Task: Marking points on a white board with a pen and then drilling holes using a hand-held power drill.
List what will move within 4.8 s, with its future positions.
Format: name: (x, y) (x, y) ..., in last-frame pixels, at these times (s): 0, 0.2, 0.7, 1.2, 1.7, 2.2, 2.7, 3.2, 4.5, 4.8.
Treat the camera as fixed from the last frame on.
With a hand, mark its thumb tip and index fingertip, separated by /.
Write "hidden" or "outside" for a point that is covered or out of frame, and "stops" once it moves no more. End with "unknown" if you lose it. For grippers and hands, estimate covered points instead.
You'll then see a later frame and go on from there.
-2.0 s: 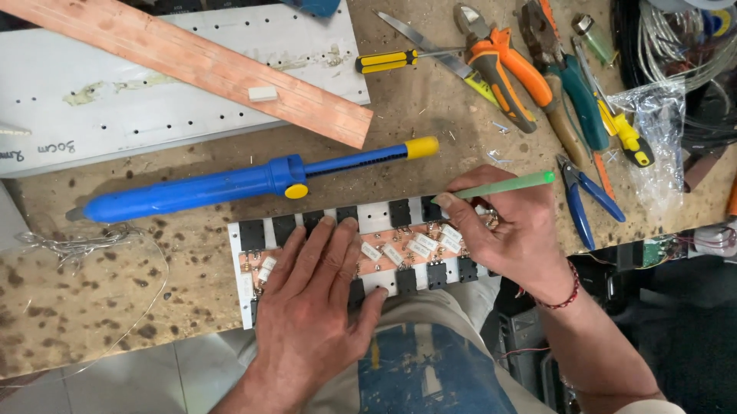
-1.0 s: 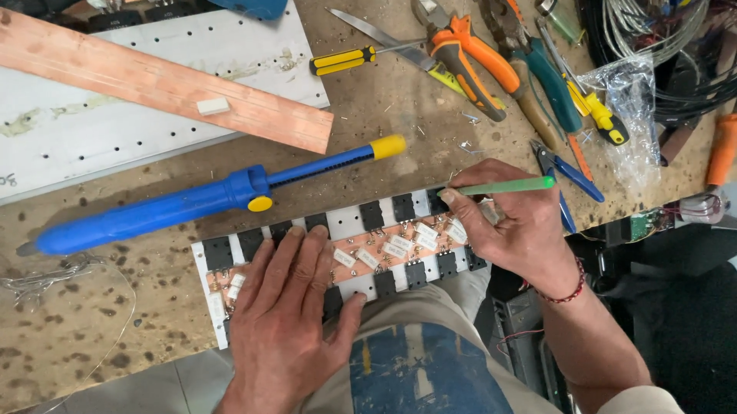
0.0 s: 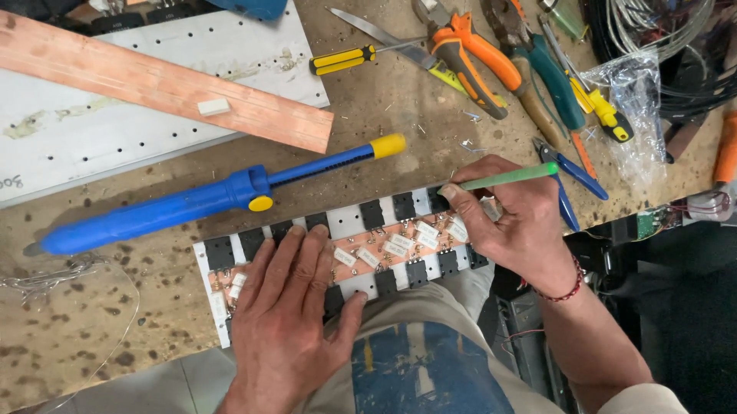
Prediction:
green pen: (501, 179) (516, 189) (561, 162) (551, 171) (534, 178) (537, 169) (538, 174) (598, 253) (552, 290) (554, 283)
copper circuit board with black transistors: (350, 255) (349, 256) (360, 258) (362, 256) (360, 256) (360, 256) (360, 250) (387, 245) (377, 249) (378, 248)
right hand: (448, 186)/(452, 189) (459, 196)/(460, 185) (490, 170)/(491, 175) (492, 178)/(492, 181) (481, 181)/(488, 185) (484, 174)/(489, 184) (487, 177)/(488, 179) (531, 250)/(533, 247) (507, 274)/(507, 263) (506, 271)/(507, 260)

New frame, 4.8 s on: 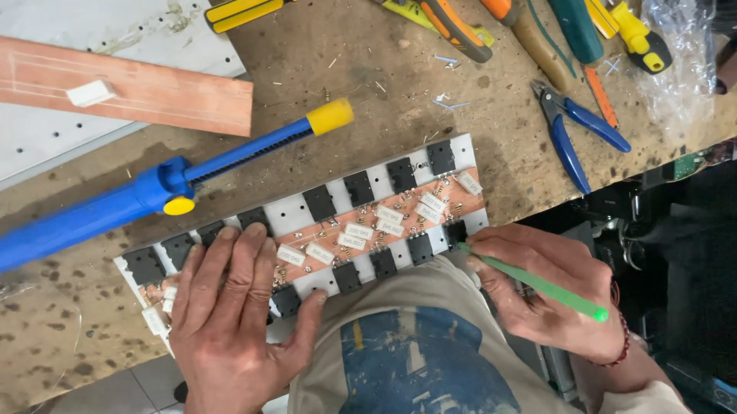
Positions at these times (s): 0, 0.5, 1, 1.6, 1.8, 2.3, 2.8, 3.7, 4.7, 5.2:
green pen: (533, 281) (554, 271) (545, 184) (443, 173) (434, 165) (435, 127) (503, 62) hidden hidden hidden
copper circuit board with black transistors: (319, 248) (317, 249) (334, 248) (326, 258) (319, 255) (292, 247) (233, 230) (175, 87) (28, 92) outside
left hand: (320, 287)/(275, 243) (319, 288)/(272, 239) (268, 329)/(215, 276) (153, 370)/(123, 323) (150, 374)/(124, 316) (119, 402)/(76, 348) outside outside unknown
right hand: (475, 266)/(479, 252) (481, 258)/(484, 248) (561, 200)/(537, 198) (444, 181)/(484, 188) (430, 180)/(484, 183) (442, 146)/(472, 158) (449, 77)/(527, 140) outside unknown

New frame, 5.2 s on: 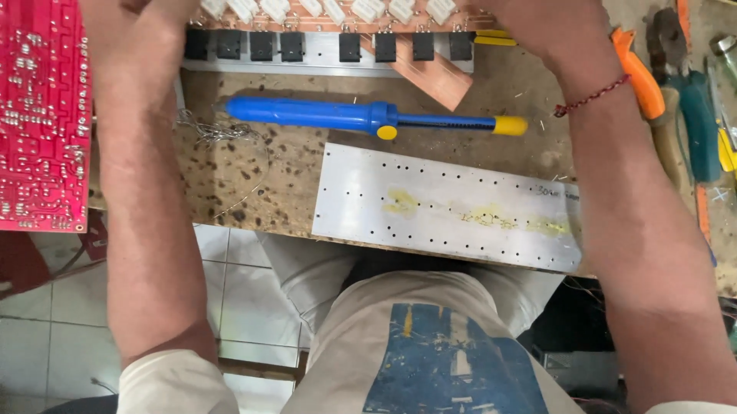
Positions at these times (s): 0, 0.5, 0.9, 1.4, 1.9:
green pen: hidden outside (633, 156) (589, 154) (602, 161)
copper circuit board with black transistors: (332, 17) (350, 20) stops
left hand: outside (202, 22)/outside (236, 203)/(246, 201) (251, 192)/(267, 202) (252, 194)/(267, 207)

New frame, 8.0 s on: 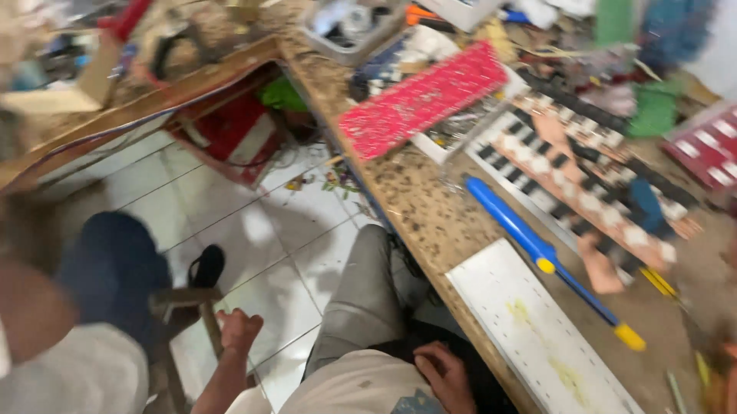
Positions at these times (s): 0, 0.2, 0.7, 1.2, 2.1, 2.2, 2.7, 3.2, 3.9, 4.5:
white perforated plate: (541, 345) (541, 345) (541, 345) (541, 345) (539, 353) (538, 355) (564, 374) (550, 363) (536, 348) (524, 343)
left hand: (252, 322)/(239, 319) (257, 305)/(241, 308) (216, 321)/(213, 335) (311, 317)/(316, 308) (457, 274)/(473, 260) (454, 276)/(471, 260) (448, 295)/(464, 267) (442, 285)/(463, 258) (443, 272)/(468, 247) (367, 291)/(373, 278)
right hand: (415, 358)/(412, 357) (419, 361)/(414, 361) (433, 371)/(426, 367) (454, 406)/(447, 395) outside outside outside outside outside outside

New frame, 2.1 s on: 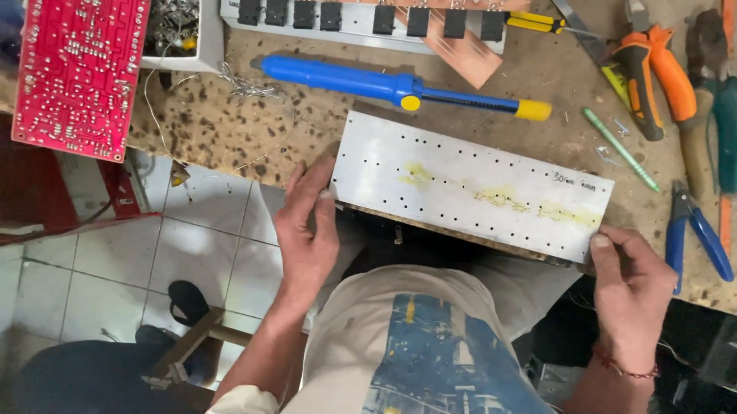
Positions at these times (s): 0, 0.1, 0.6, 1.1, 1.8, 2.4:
white perforated plate: (469, 190) (470, 192) (500, 195) (483, 191) (465, 185) (452, 186)
left hand: (329, 193)/(335, 161) (328, 197)/(333, 163) (330, 230)/(318, 191) (322, 218)/(314, 178) (317, 197)/(316, 154) (302, 233)/(298, 218)
right hand: (604, 240)/(597, 228) (600, 239)/(600, 227) (625, 236)/(632, 229) (614, 234)/(620, 224) (593, 235)/(595, 220) (649, 224)/(635, 217)

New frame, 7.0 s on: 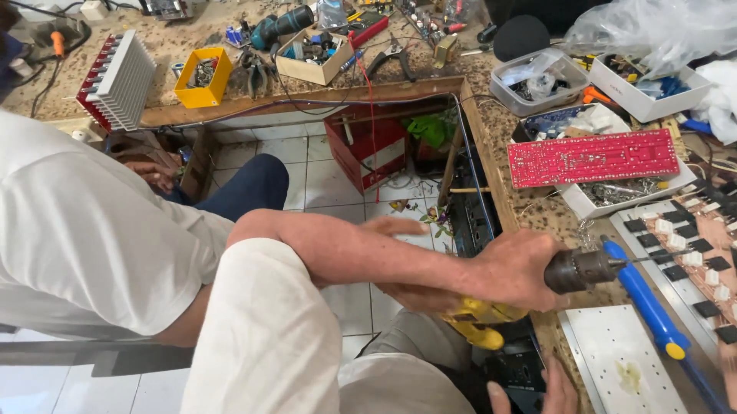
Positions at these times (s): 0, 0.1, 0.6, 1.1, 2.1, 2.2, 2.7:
yellow power drill: (495, 306) (496, 312) (477, 348) (474, 341) (489, 371) (490, 367) (505, 355)
small black chuck key: hidden hidden hidden hidden (569, 256) (565, 255) (593, 243)
left hand: (570, 304)/(559, 276) (571, 316)/(566, 287) (558, 351)/(531, 326) (546, 287)/(553, 313) (544, 340)/(561, 359) (538, 332)/(556, 352) (536, 302)/(578, 333)
right hand: (496, 376)/(552, 357) (476, 365)/(542, 336) (424, 398)/(463, 359) (434, 391)/(443, 369) (593, 284)/(596, 272) (562, 275)/(568, 264) (583, 247)/(580, 257)

